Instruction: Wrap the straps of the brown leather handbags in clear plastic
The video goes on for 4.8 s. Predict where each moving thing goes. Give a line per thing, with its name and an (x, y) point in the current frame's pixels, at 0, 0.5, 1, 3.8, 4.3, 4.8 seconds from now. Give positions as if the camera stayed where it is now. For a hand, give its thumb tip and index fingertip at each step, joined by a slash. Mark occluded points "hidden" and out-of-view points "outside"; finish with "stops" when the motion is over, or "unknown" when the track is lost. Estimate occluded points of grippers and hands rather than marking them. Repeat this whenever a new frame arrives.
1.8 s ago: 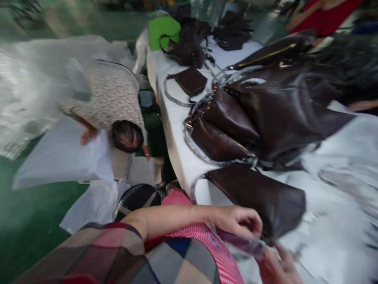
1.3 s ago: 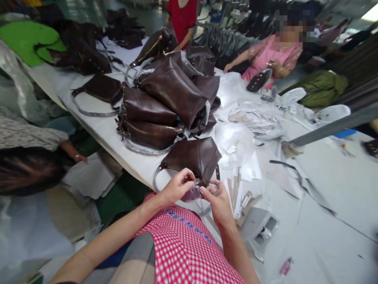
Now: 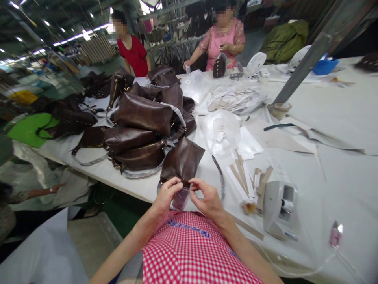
brown leather studded handbag: (182, 162) (180, 165) (178, 166) (184, 170) stops
clear plastic strap sleeve: (181, 197) (184, 200) (182, 204) (192, 198) (191, 201) (189, 205)
left hand: (184, 185)/(180, 189) (187, 187)/(184, 194) (186, 191)/(183, 197) (191, 204)/(192, 204) (191, 205)/(193, 203) (187, 204)/(191, 206)
right hand: (193, 191)/(189, 183) (195, 189)/(192, 190) (191, 199)/(189, 200) unknown

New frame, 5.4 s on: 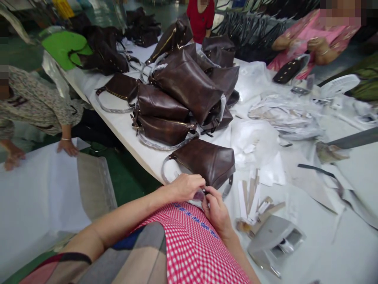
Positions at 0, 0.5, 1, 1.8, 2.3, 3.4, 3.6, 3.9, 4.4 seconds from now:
brown leather studded handbag: (207, 162) (206, 162) (206, 162) (204, 162) (209, 163) (213, 154) (217, 149) (221, 153) (224, 154)
clear plastic strap sleeve: (201, 194) (198, 193) (195, 193) (196, 191) (199, 194) (212, 185) (219, 180) (216, 187) (224, 188)
left hand: (200, 188)/(202, 191) (198, 186)/(200, 190) (196, 196)/(195, 193) (205, 200)/(200, 197) (206, 204)/(197, 198) (225, 179)/(219, 184) (232, 173)/(226, 177) (226, 179)/(218, 181) (232, 180)/(221, 183)

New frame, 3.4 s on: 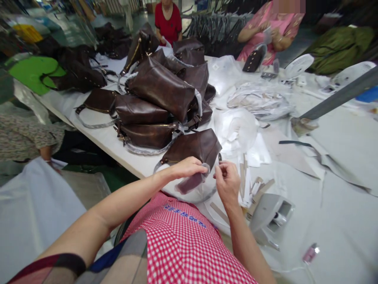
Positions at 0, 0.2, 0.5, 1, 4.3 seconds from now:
brown leather studded handbag: (194, 148) (198, 144) (200, 146) (203, 147) (199, 157)
clear plastic strap sleeve: (198, 177) (204, 172) (201, 179) (208, 179) (205, 192)
left hand: (207, 169)/(204, 175) (213, 163)/(209, 167) (208, 169)/(202, 172) (213, 169)/(205, 174) (203, 187)/(203, 185)
right hand: (217, 167)/(217, 170) (223, 174)/(215, 178) (215, 172)/(211, 175) (202, 177)/(213, 169) (209, 184)/(208, 185)

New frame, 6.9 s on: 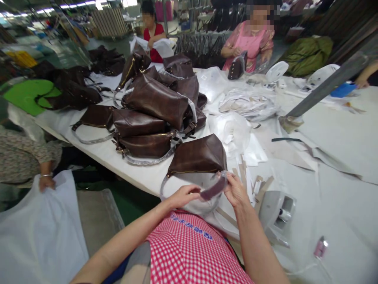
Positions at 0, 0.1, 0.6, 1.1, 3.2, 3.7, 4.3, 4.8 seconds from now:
clear plastic strap sleeve: (216, 186) (218, 183) (221, 191) (219, 191) (175, 188) (169, 190) (165, 184) (166, 185)
pink thread snips: (320, 248) (320, 248) (320, 248) (320, 248) (320, 248) (263, 218) (198, 184) (178, 179)
left hand: (196, 196)/(199, 193) (182, 191)/(185, 188) (169, 201)/(171, 204) (172, 195)/(171, 200) (165, 168)/(168, 167) (171, 174)/(167, 176) (169, 183)/(168, 183) (167, 187)/(168, 186)
right hand: (225, 172)/(227, 175) (229, 172)/(232, 175) (235, 178)/(236, 181) unknown

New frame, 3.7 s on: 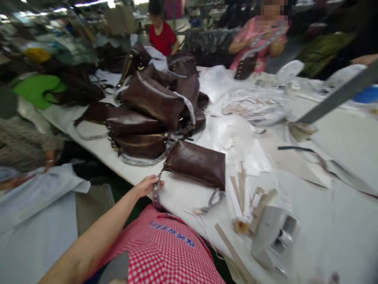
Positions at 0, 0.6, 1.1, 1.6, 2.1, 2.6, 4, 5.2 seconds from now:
brown leather studded handbag: (196, 164) (191, 167) (183, 164) stops
clear plastic strap sleeve: (157, 196) (152, 189) (153, 190) (152, 191) (152, 192) (152, 189) (155, 194) (153, 192)
pink thread snips: (259, 237) (187, 193) (166, 185) (164, 187) (162, 189) (161, 187) (164, 199) (165, 196)
left hand: (161, 178)/(157, 180) (157, 188)/(156, 188) (154, 193)/(156, 192) (154, 195)/(155, 193) (154, 195)/(155, 193) (154, 191)/(154, 190) (154, 199)/(155, 197) (153, 198)/(155, 195)

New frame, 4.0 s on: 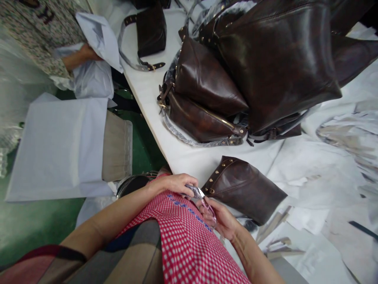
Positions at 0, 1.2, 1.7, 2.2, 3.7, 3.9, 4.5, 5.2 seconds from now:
brown leather studded handbag: (246, 189) (247, 186) (257, 185) (279, 208) (268, 200) (267, 196) (271, 191) (266, 189)
clear plastic strap sleeve: (194, 192) (193, 188) (198, 184) (211, 201) (195, 200) (203, 188) (203, 182) (205, 176)
pink thread snips: (206, 207) (209, 207) outside outside hidden hidden hidden hidden
left hand: (193, 197)/(193, 194) (192, 195)/(194, 192) (203, 187)/(202, 184) (219, 211)/(215, 197) (211, 189)/(203, 194) (208, 194)/(206, 183) (207, 181)/(201, 183) (216, 174)/(211, 171)
right hand: (204, 197)/(198, 205) (211, 204)/(205, 216) outside outside (221, 193)/(215, 184) (220, 184)/(213, 181) (222, 180)/(214, 180) (219, 174)/(214, 176)

